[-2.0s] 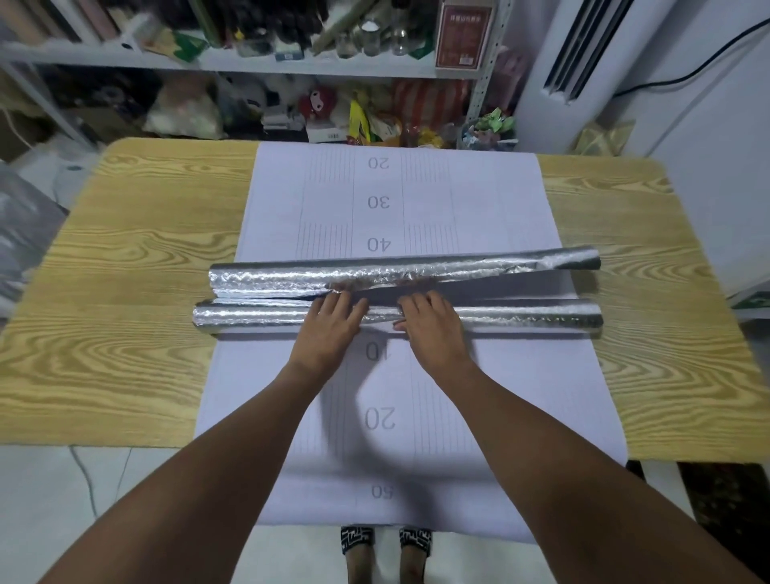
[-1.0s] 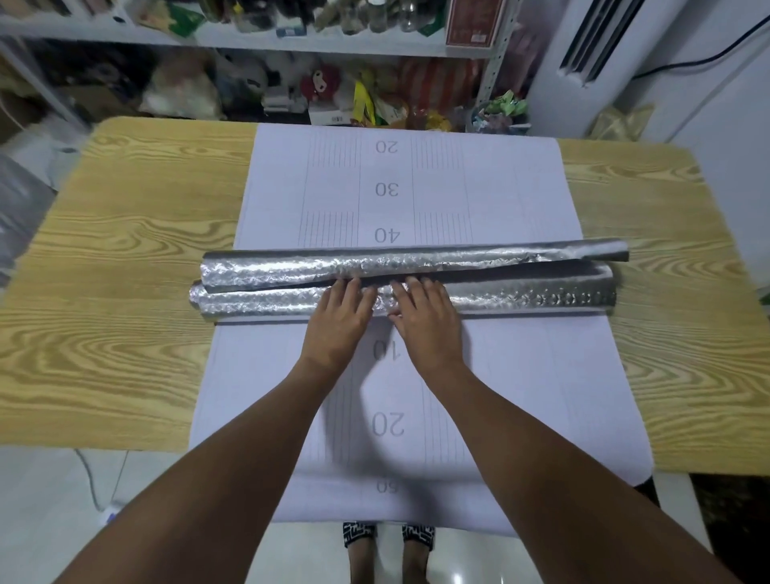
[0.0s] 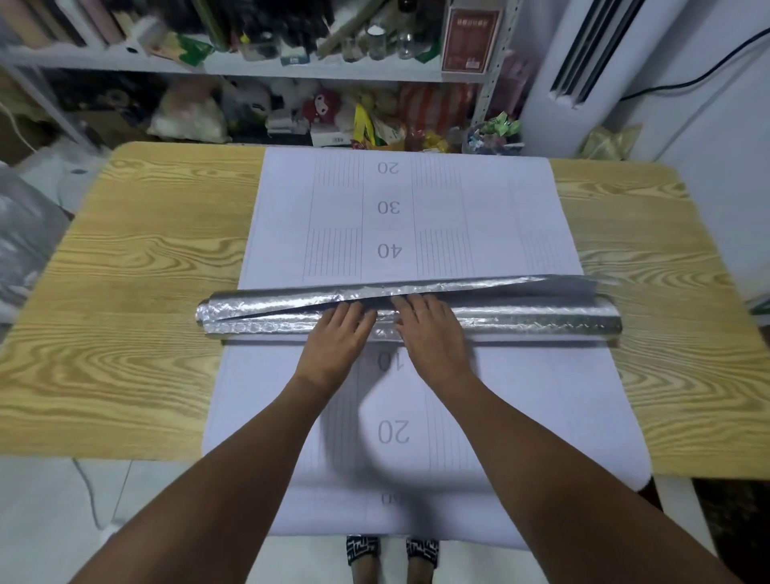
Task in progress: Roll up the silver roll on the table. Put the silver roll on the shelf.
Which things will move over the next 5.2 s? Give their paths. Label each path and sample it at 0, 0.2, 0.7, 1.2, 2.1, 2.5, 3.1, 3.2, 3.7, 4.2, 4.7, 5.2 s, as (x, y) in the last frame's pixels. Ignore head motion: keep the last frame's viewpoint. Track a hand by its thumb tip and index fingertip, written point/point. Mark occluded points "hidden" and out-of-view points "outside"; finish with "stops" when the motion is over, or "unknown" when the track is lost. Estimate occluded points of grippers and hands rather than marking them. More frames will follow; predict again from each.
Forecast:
silver foil roll: (407, 313) (405, 312) (405, 297) (403, 286) (403, 261) (407, 234) outside outside outside hidden outside outside
left hand: (337, 349)/(364, 311) (357, 355)/(363, 314) (337, 337)/(365, 295) (368, 306)/(365, 285) (371, 280)/(375, 239) (362, 253)/(363, 219) outside outside unknown
right hand: (402, 325)/(403, 299) (396, 353)/(406, 309) (408, 311)/(408, 296) (388, 310)/(403, 272) (423, 279)/(428, 236) (430, 250)/(440, 217) outside outside unknown

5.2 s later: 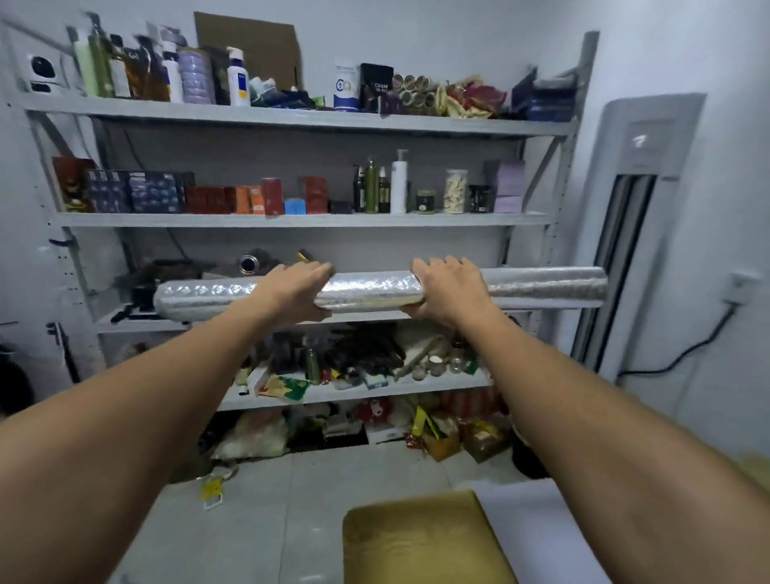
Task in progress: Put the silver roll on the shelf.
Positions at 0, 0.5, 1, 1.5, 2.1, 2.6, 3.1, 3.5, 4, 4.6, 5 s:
silver foil roll: (378, 293) (298, 281) (316, 267) (353, 246) (383, 259) (435, 261) (444, 273) (454, 277) stops
left hand: (330, 309)/(329, 275) (293, 298)/(293, 272) (307, 282)/(307, 265) (347, 262)/(352, 246) (382, 277)/(388, 268) (424, 278)/(428, 269) (428, 289)/(428, 282) (438, 289)/(438, 281) (434, 298)/(436, 283) (438, 291)/(431, 283) (442, 285)/(433, 289)
right hand: (400, 307)/(418, 277) (350, 306)/(369, 278) (349, 286)/(364, 267) (379, 265)/(391, 251) (404, 282)/(418, 275) (446, 280)/(457, 272) (450, 286)/(456, 279) (463, 299)/(466, 288) (462, 296)/(463, 286) (459, 285)/(458, 271) (465, 281)/(462, 270)

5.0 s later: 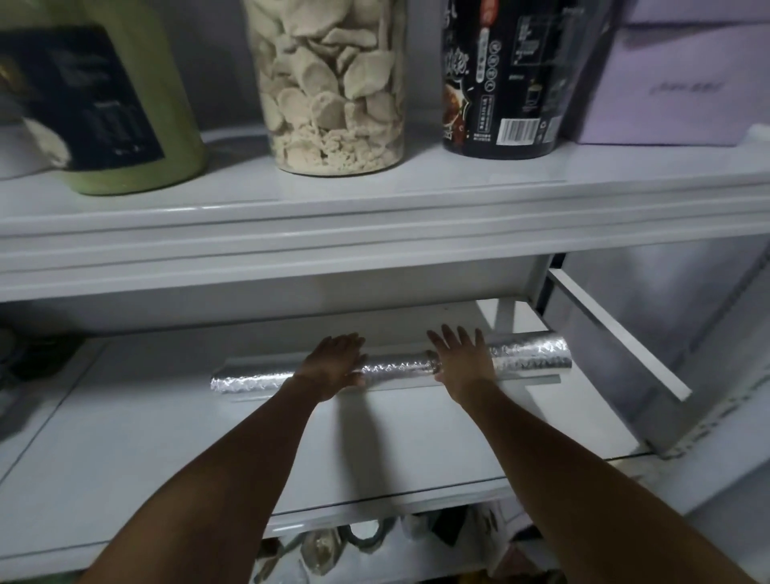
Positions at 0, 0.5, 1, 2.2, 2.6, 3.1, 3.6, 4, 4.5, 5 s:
silver foil roll: (395, 366) (395, 368) (356, 381) stops
left hand: (360, 382)/(345, 371) (389, 369)/(389, 346) (716, 472)/(764, 419) unknown
right hand: (435, 364)/(431, 323) (461, 369)/(469, 337) outside unknown

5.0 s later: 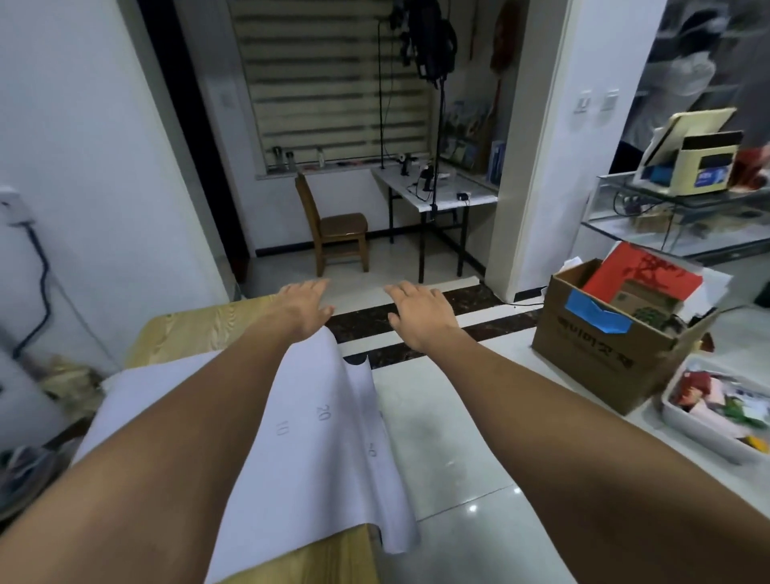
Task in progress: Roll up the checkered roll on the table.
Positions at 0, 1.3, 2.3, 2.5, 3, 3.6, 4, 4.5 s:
checkered roll with white numbered backing: (283, 440) (283, 440) (283, 440) (283, 440) (239, 467) stops
left hand: (332, 302)/(328, 275) (274, 370)/(243, 359) (272, 395)/(245, 397) (281, 413)/(254, 423) (277, 427)/(247, 443) (320, 412)/(272, 426) stops
right hand: (390, 308)/(386, 280) (321, 334)/(292, 326) (264, 360)/(235, 359) (266, 384)/(241, 388) (294, 409)/(275, 413) (293, 417)/(254, 416) (292, 414)/(259, 415) (285, 385)/(264, 376)

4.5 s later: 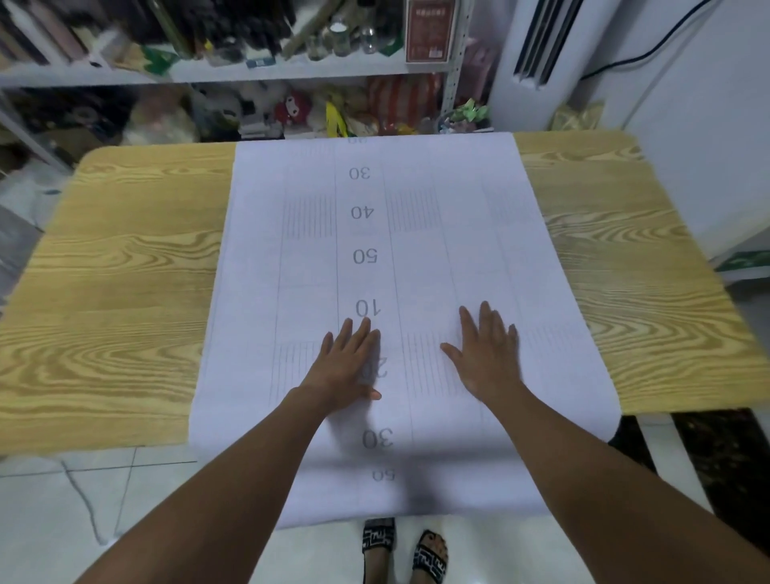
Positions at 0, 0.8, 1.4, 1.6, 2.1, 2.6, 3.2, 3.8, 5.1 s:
checkered roll with white numbered backing: (391, 299) (396, 297) (398, 303) (398, 305) (398, 300) (397, 285) (392, 290) (390, 306) (396, 362)
left hand: (380, 389)/(374, 323) (396, 322)/(387, 291) (395, 384)/(387, 319) (393, 377)/(387, 318) (389, 393)/(383, 334) (383, 377)/(380, 322) (358, 329)/(370, 306) (368, 334)/(369, 317) (372, 371)/(381, 357)
right hand: (444, 339)/(468, 303) (408, 339)/(404, 312) (405, 351)/(403, 320) (396, 361)/(401, 319) (392, 325)/(405, 285) (393, 344)/(393, 315) (385, 369)/(372, 334) (395, 411)/(378, 392) (398, 369)/(393, 361)

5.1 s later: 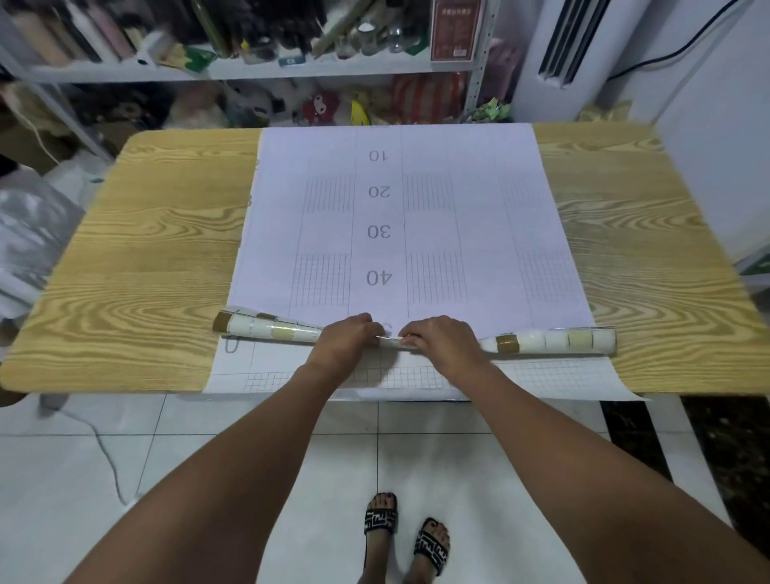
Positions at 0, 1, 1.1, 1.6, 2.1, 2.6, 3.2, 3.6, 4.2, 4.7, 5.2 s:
checkered roll with white numbered backing: (403, 337) (401, 319) (402, 317) (398, 312) (397, 311) (394, 309) (394, 308) (395, 307) (394, 303) (398, 303) (404, 301)
left hand: (377, 335)/(387, 323) (349, 320)/(376, 298) (348, 320)/(372, 297) (360, 312)/(368, 298) (347, 314)/(365, 296) (331, 342)/(356, 310) (361, 302)/(359, 295) (350, 316)/(357, 301) (351, 291)/(361, 277) (353, 302)/(364, 286) (359, 299)/(363, 286)
right hand: (402, 333)/(399, 328) (431, 323)/(406, 315) (430, 313)/(403, 306) (415, 315)/(404, 284) (424, 342)/(418, 311) (434, 349)/(414, 313) (411, 336)/(420, 308) (423, 308)/(411, 295) (403, 311)/(407, 276) (418, 300)/(415, 295) (426, 303)/(419, 280)

